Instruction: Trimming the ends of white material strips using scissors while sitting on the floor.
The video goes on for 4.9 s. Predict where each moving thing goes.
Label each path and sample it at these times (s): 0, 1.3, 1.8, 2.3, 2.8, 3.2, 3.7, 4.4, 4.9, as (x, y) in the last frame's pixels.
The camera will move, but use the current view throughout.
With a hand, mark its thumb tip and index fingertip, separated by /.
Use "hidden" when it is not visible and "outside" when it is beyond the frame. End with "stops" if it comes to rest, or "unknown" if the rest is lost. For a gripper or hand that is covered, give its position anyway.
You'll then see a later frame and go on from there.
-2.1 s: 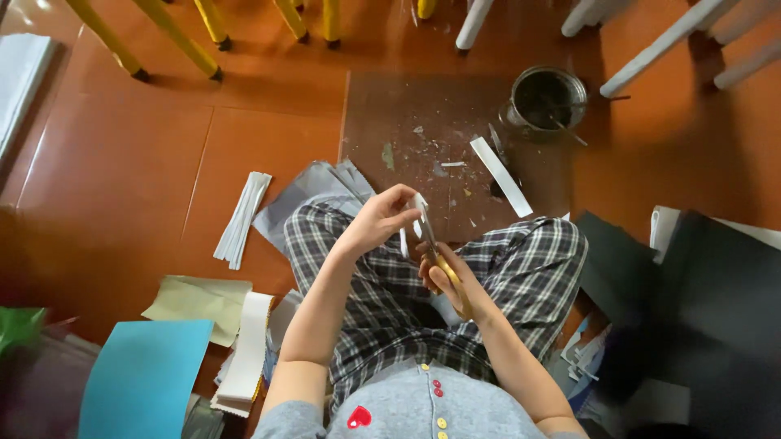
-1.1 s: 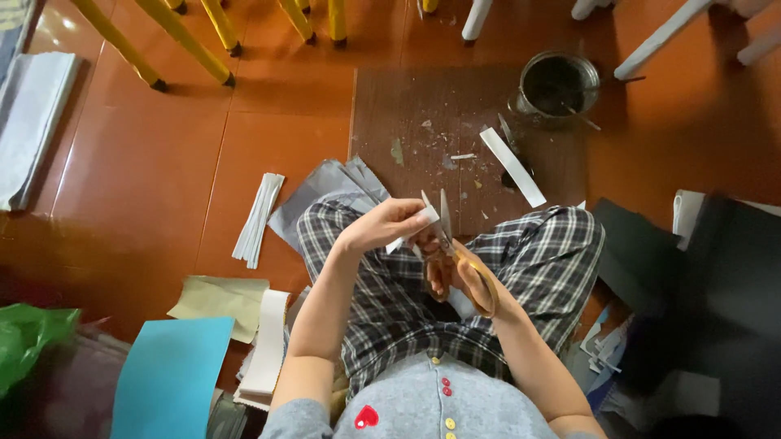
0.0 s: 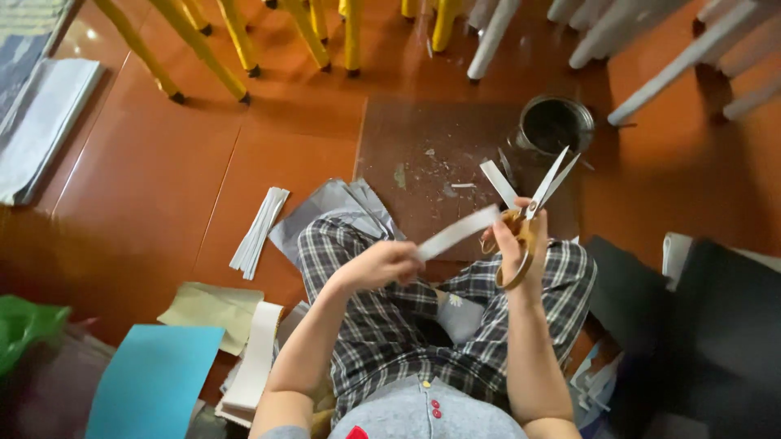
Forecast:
yellow-handled scissors: (527, 219) (412, 272) (413, 264) (412, 266) (412, 259) (419, 259) (430, 257) (441, 257) (411, 266)
long white strip: (456, 233) (369, 184) (378, 186) (385, 218) (394, 240) (401, 235) (412, 249) (431, 211) (373, 192)
left hand: (413, 263)/(416, 265) (367, 179)/(387, 181) (374, 187)/(393, 190) (368, 186)/(387, 191) (375, 188)/(394, 193) (391, 197)/(386, 202) (410, 210)/(405, 210) (418, 242)/(418, 255) (359, 176)/(376, 185)
right hand: (495, 221)/(510, 203) (398, 282)/(399, 264) (399, 274)/(401, 260) (397, 277)/(401, 267) (399, 275)/(402, 255) (408, 268)/(406, 257) (414, 265)/(417, 251) (428, 253)/(429, 240) (403, 279)/(394, 260)

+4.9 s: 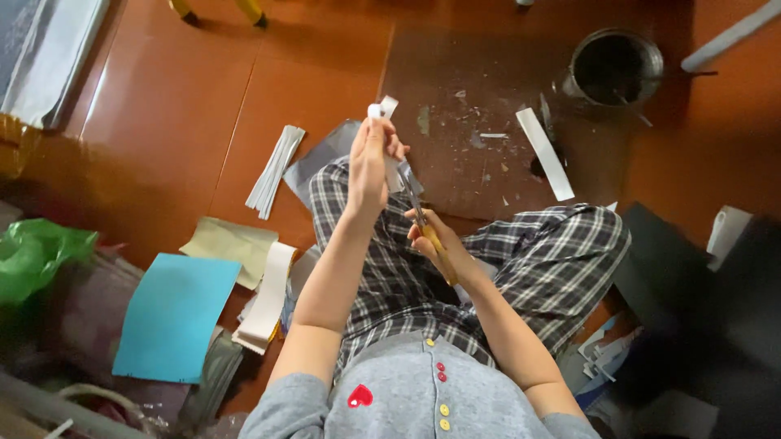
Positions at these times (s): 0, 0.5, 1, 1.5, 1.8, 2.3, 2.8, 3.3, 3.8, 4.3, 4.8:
yellow-handled scissors: (423, 223) (417, 228) (421, 227) (423, 232) (421, 221) (422, 226) (425, 225) (431, 225) (496, 202) (496, 167) (466, 197)
long white strip: (388, 140) (392, 142) (401, 144) (396, 164) (392, 147) (401, 172) (417, 183) (423, 203) (377, 177) (425, 198) (270, 157)
left hand: (373, 120)/(392, 132) (380, 130)/(401, 142) (386, 142)/(410, 161) (379, 131)/(400, 151) (385, 130)/(401, 150) (388, 137)/(414, 154) (413, 164)/(413, 162) (417, 171)/(418, 169) (389, 178)/(391, 176) (399, 220)/(414, 205) (277, 176)/(274, 168)
right hand: (414, 236)/(407, 215) (403, 239)/(403, 218) (406, 233)/(409, 219) (407, 239)/(416, 232) (407, 233)/(414, 222) (407, 229)/(414, 216) (413, 227)/(414, 208) (414, 225)/(420, 215) (483, 208)/(484, 195) (486, 183)/(495, 162) (463, 207)/(467, 199)

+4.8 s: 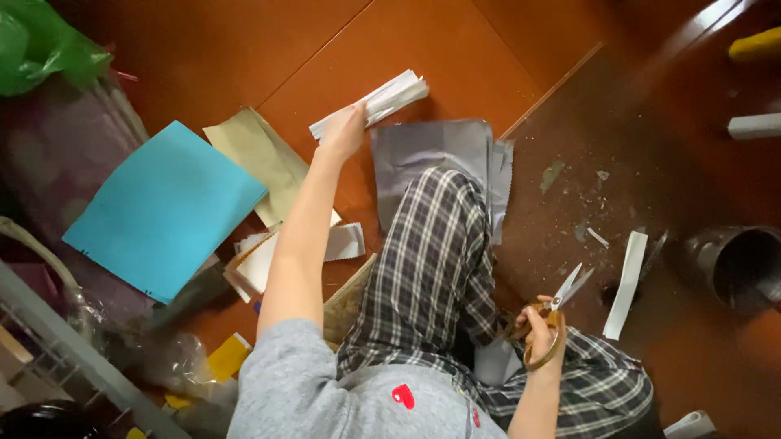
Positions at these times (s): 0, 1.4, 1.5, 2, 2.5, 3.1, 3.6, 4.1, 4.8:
yellow-handled scissors: (552, 311) (542, 304) (542, 307) (568, 260) (563, 268) stops
long white strip: (372, 106) (330, 66) (324, 65) (331, 66) stops
wide white strip: (626, 284) (626, 284) (626, 284) (626, 284) (624, 278) (537, 268) (550, 320) (579, 318) (555, 361)
left hand: (358, 122)/(361, 111) (318, 81)/(316, 60) (303, 77)/(305, 52) (504, 225)/(513, 220) (516, 271)/(511, 266) (516, 252)/(520, 246) (540, 300)/(541, 299) (557, 317)/(563, 310) (555, 323)/(578, 329)
right hand: (535, 307)/(540, 298) (535, 295)/(534, 291) (534, 294)/(530, 290) (559, 266)/(582, 256) (612, 291)/(625, 290) (549, 306)/(555, 293) (556, 318)/(559, 321) (566, 323)/(582, 307) (571, 331)/(567, 331)

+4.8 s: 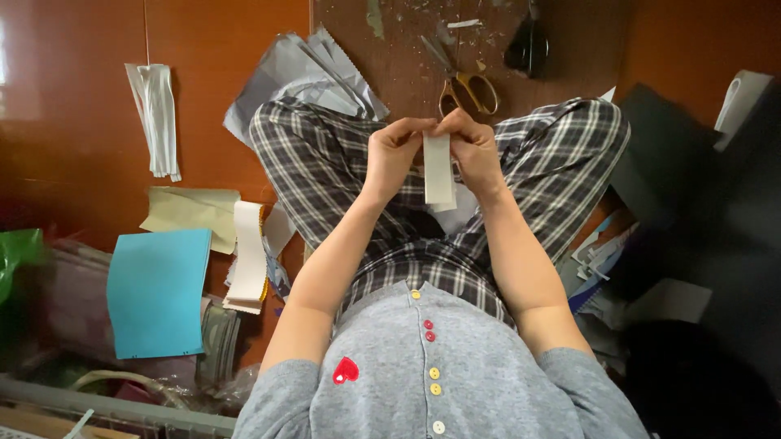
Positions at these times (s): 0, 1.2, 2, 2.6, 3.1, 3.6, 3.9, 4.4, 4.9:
yellow-handled scissors: (459, 83) (459, 83) (459, 83) (459, 83) (453, 78) (447, 83) (448, 111) (432, 112) (430, 111)
wide white strip: (438, 165) (435, 150) (427, 153) (396, 148) (383, 83) (394, 57) (388, 38) (408, 52) (416, 49)
left hand: (420, 136)/(435, 122) (429, 163)/(442, 146) (411, 171)/(411, 169) (405, 116)/(423, 117) (380, 56)/(392, 53) (395, 57)/(402, 58) (388, 49)/(395, 56) (397, 65)/(401, 80) (397, 67)/(402, 81)
right hand: (440, 129)/(433, 131) (453, 119)/(441, 125) (436, 135)/(438, 141) (426, 119)/(421, 111) (447, 105)/(459, 59) (431, 108)/(450, 62) (434, 118)/(442, 93) (399, 107)/(416, 95) (407, 110)/(422, 100)

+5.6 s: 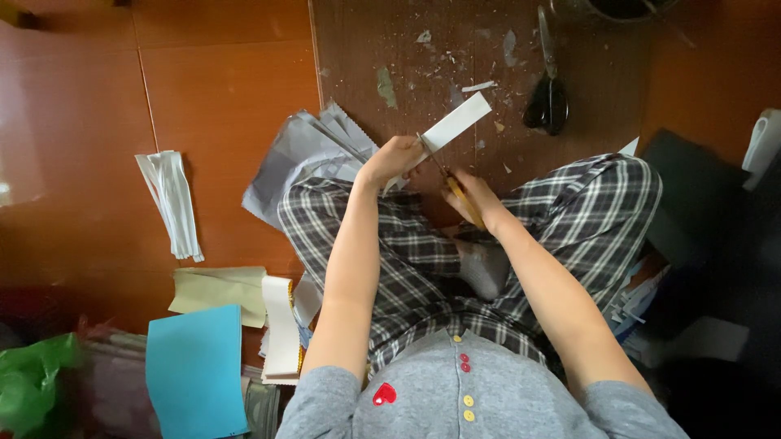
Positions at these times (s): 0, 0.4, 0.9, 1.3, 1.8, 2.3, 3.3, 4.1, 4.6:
yellow-handled scissors: (449, 180) (453, 183) (463, 194) (486, 206) (420, 335) (444, 283) (404, 283) (416, 280) (421, 262)
wide white strip: (437, 137) (407, 168) (424, 230) (435, 245) (398, 254) (390, 236) (318, 223) (344, 236) (366, 222)
left hand: (419, 150)/(424, 159) (420, 151)/(426, 155) (441, 200)/(448, 203) (417, 256)/(418, 270) (402, 249)/(402, 244) (392, 248)/(392, 241) (343, 229)/(350, 238) (372, 241)/(377, 250) (389, 221)/(383, 213)
right hand: (438, 193)/(444, 182) (443, 196)/(446, 186) (446, 208)/(458, 172) (458, 213)/(477, 180) (421, 308)/(397, 312) (429, 256)/(425, 241) (396, 284)/(382, 258) (406, 280)/(401, 270) (407, 264)/(400, 244)

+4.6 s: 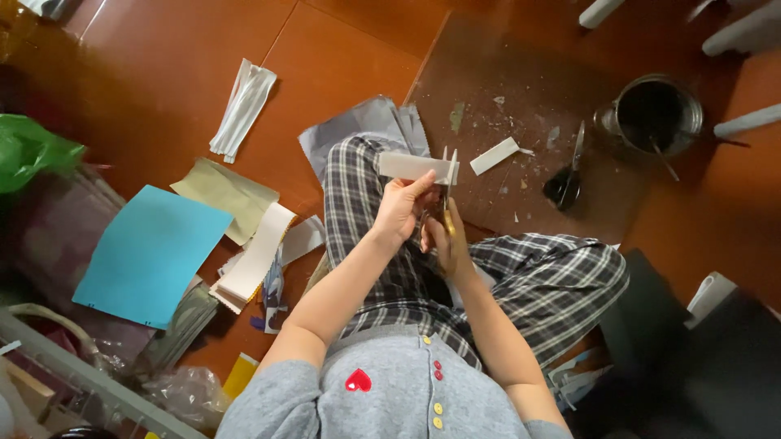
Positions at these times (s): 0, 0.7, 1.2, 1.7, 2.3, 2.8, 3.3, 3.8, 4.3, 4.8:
wide white strip: (417, 168) (417, 166) (419, 156) (429, 148) (431, 153) (427, 161) (430, 171) (429, 175) (435, 178) (431, 183)
left hand: (437, 173)/(431, 171) (441, 171)/(437, 175) (437, 169)/(433, 174) (441, 170)/(437, 171) (427, 172)/(423, 176) (418, 175)/(414, 181) (427, 181)/(423, 185) (429, 161)/(423, 162) (432, 159)/(432, 164) (433, 164)/(431, 173)
right hand: (430, 216)/(430, 202) (427, 219)/(426, 212) (426, 223)/(429, 199) (426, 225)/(426, 206) (424, 231)/(423, 221) (424, 229)/(422, 225) (422, 227)/(421, 220) (422, 228)/(425, 205) (425, 227)/(420, 213) (425, 226)/(425, 214)

